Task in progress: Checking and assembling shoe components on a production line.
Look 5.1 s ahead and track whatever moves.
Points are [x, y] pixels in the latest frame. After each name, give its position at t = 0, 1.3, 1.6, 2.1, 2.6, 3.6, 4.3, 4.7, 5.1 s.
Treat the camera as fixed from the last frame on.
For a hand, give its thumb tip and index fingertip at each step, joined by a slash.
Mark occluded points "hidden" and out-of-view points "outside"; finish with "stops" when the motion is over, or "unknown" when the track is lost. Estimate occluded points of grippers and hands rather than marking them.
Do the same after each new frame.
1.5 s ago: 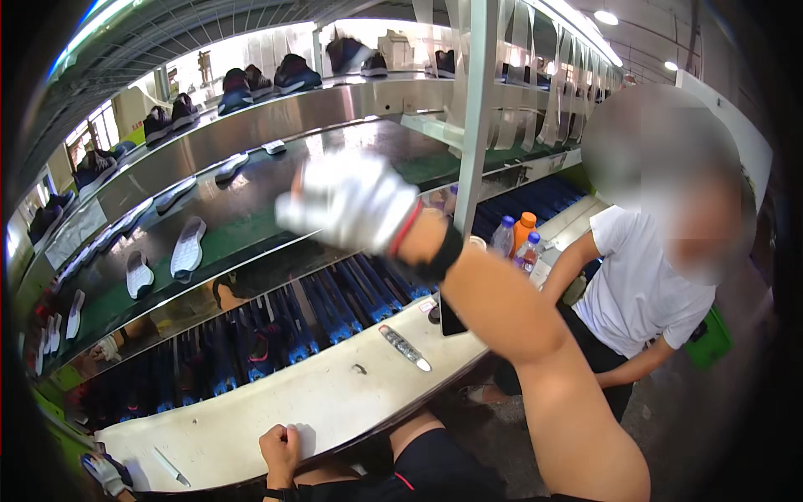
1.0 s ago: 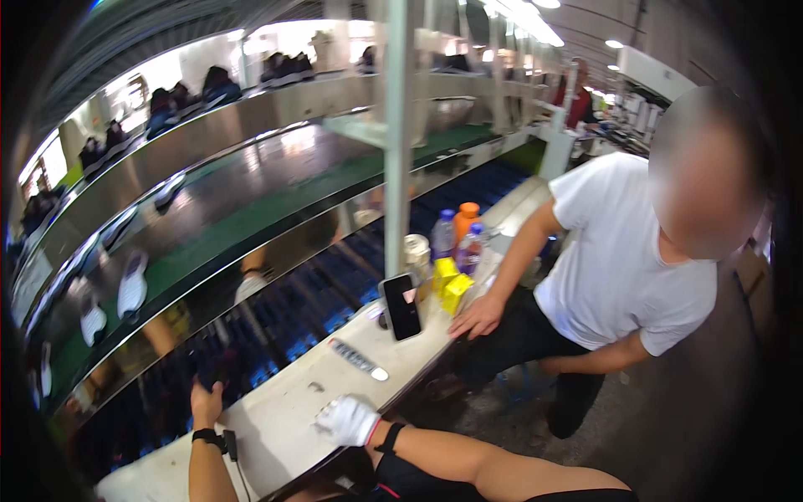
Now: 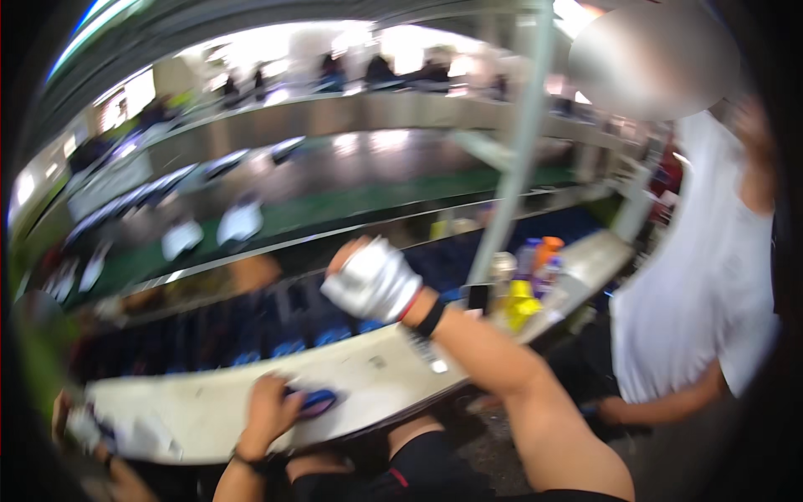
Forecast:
navy shoe upper with pink laces: [309, 402] [340, 386] [345, 384] [349, 391] [336, 390] [350, 414] [355, 419] [298, 428] [299, 407]
white and navy shoe sole: [240, 221] [419, 392] [385, 422] [378, 422] [360, 425] [382, 428] [385, 439] [333, 419] [341, 390]
left hand: [300, 398]/[289, 381] [360, 417]/[349, 411] [371, 430]/[359, 427] [378, 432]/[356, 433] [365, 449]/[332, 413] [376, 442]/[363, 420] [370, 451]/[355, 432] [329, 446]/[307, 399] [323, 427]/[295, 386]
right hand: [335, 286]/[344, 277] [437, 380]/[431, 375] [402, 431]/[400, 414] [389, 439]/[401, 417] [358, 443]/[380, 426] [379, 461]/[380, 403] [389, 453]/[393, 419] [347, 426]/[333, 384] [345, 368]/[336, 357]

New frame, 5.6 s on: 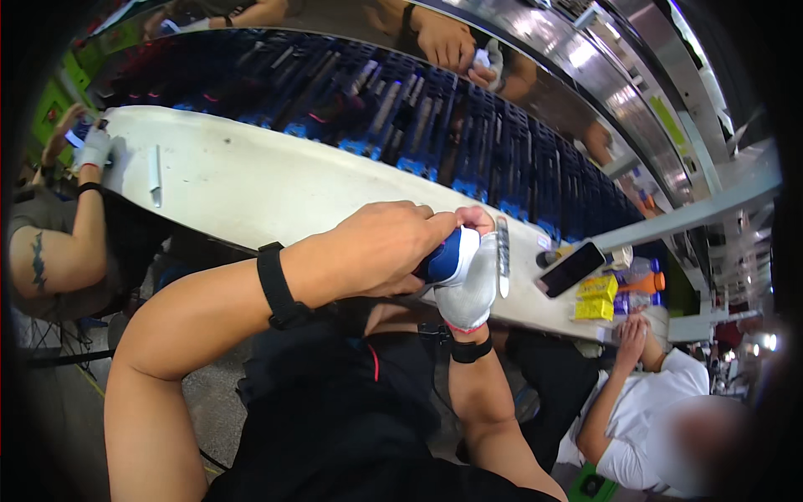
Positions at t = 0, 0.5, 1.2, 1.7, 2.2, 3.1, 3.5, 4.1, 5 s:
navy shoe upper with pink laces: [439, 257] [385, 289] [533, 233] outside outside outside outside hidden hidden
white and navy shoe sole: [465, 256] [386, 325] [496, 294] outside outside outside outside hidden hidden
navy shoe upper with pink laces: [333, 109] [333, 109] [333, 109] [363, 108] [355, 117] [354, 214] [433, 242] [423, 272] [411, 272]
white and navy shoe sole: hidden hidden outside outside outside [448, 10] [481, 33] [419, 323] [382, 307]
left hand: [414, 280]/[434, 234] [362, 346]/[419, 266] [368, 286]/[366, 184] [346, 157]/[357, 124] [347, 132]/[338, 114] [337, 205]/[338, 183] [424, 255]/[441, 215] [397, 303]/[390, 290] [379, 311]/[364, 280]
right hand: [493, 239]/[460, 212] [394, 320]/[421, 276] [549, 380]/[646, 317] outside [569, 69]/[572, 80] [503, 37]/[511, 35] [520, 74]/[531, 54] [443, 339]/[445, 314] [392, 313]/[420, 312]

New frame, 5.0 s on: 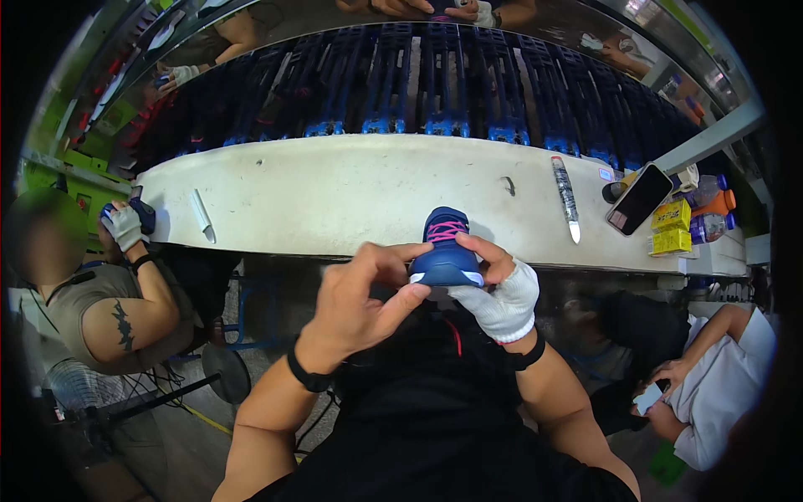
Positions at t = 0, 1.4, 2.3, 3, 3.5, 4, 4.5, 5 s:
navy shoe upper with pink laces: [445, 247] [464, 265] [427, 234] [427, 196] [508, 219] [464, 258] [414, 272] [423, 267]
white and navy shoe sole: [447, 280] [495, 293] [470, 226] [475, 183] [536, 209] [485, 275] [419, 304] [415, 308]
left hand: [429, 291]/[406, 263] [466, 302]/[453, 287] [431, 265]/[433, 199] [433, 226]/[414, 172] [484, 239]/[493, 194] [432, 281]/[468, 207] [415, 329]/[410, 268] [420, 320]/[427, 263]
right hand: [447, 289]/[478, 281] [468, 315]/[503, 266] [466, 261]/[471, 187] [494, 160]/[480, 141] [554, 193]/[518, 161] [468, 305]/[493, 211] [442, 294]/[446, 257] [440, 305]/[446, 293]

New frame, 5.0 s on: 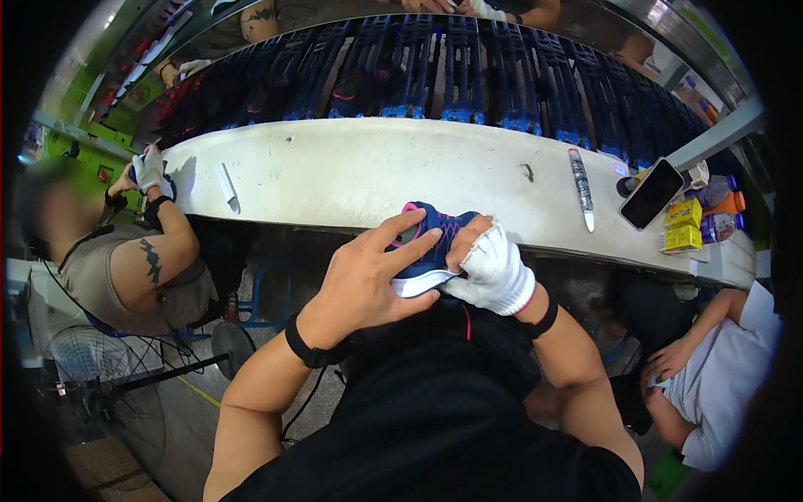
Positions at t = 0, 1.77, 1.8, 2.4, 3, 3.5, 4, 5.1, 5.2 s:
navy shoe upper with pink laces: [433, 241] [500, 232] [504, 234] [537, 204] hidden hidden hidden hidden hidden
white and navy shoe sole: [423, 282] [503, 281] [508, 285] [538, 236] hidden hidden hidden hidden hidden
navy shoe upper with pink laces: [354, 87] [368, 80] [368, 83] [417, 157] [416, 179] [485, 215] [460, 220] stops
white and navy shoe sole: hidden outside outside outside outside outside [520, 111] [459, 271] [458, 270]
left hand: [427, 295]/[437, 237] [376, 97]/[361, 87] [376, 97]/[361, 87] [389, 144]/[385, 161] [462, 197]/[480, 163] [483, 246]/[495, 211] [434, 247]/[460, 221] [462, 283]/[433, 268] [460, 283]/[431, 267]
right hand: [447, 284]/[454, 270] [455, 286]/[501, 242] [460, 285]/[508, 246] [534, 236]/[572, 196] outside outside [517, 158]/[548, 136] [476, 291]/[500, 271] [474, 291]/[501, 271]

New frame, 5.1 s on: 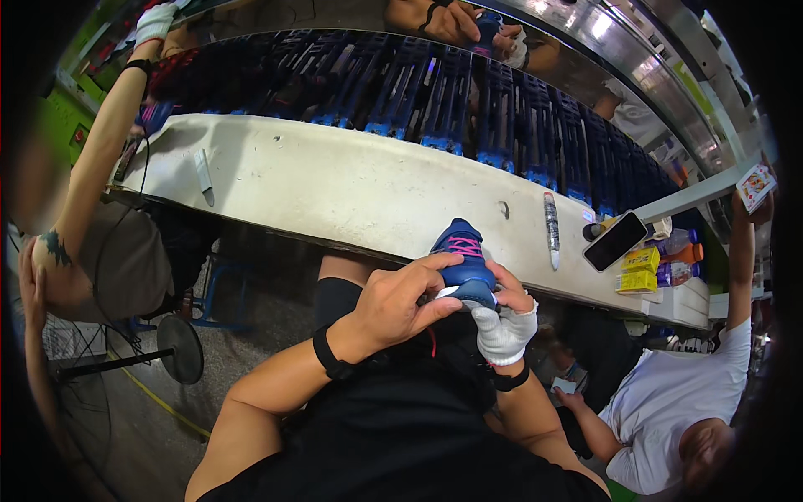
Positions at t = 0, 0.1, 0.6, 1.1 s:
navy shoe upper with pink laces: [462, 255] [461, 254] [446, 251] [414, 247]
white and navy shoe sole: [465, 295] [464, 293] [449, 282] [417, 275]
left hand: [458, 305]/[433, 289] [457, 304]/[432, 288] [434, 301]/[424, 239] [409, 290]/[404, 226]
right hand: [467, 313]/[488, 296] [465, 313]/[489, 296] [431, 287]/[464, 283] [427, 291]/[441, 276]

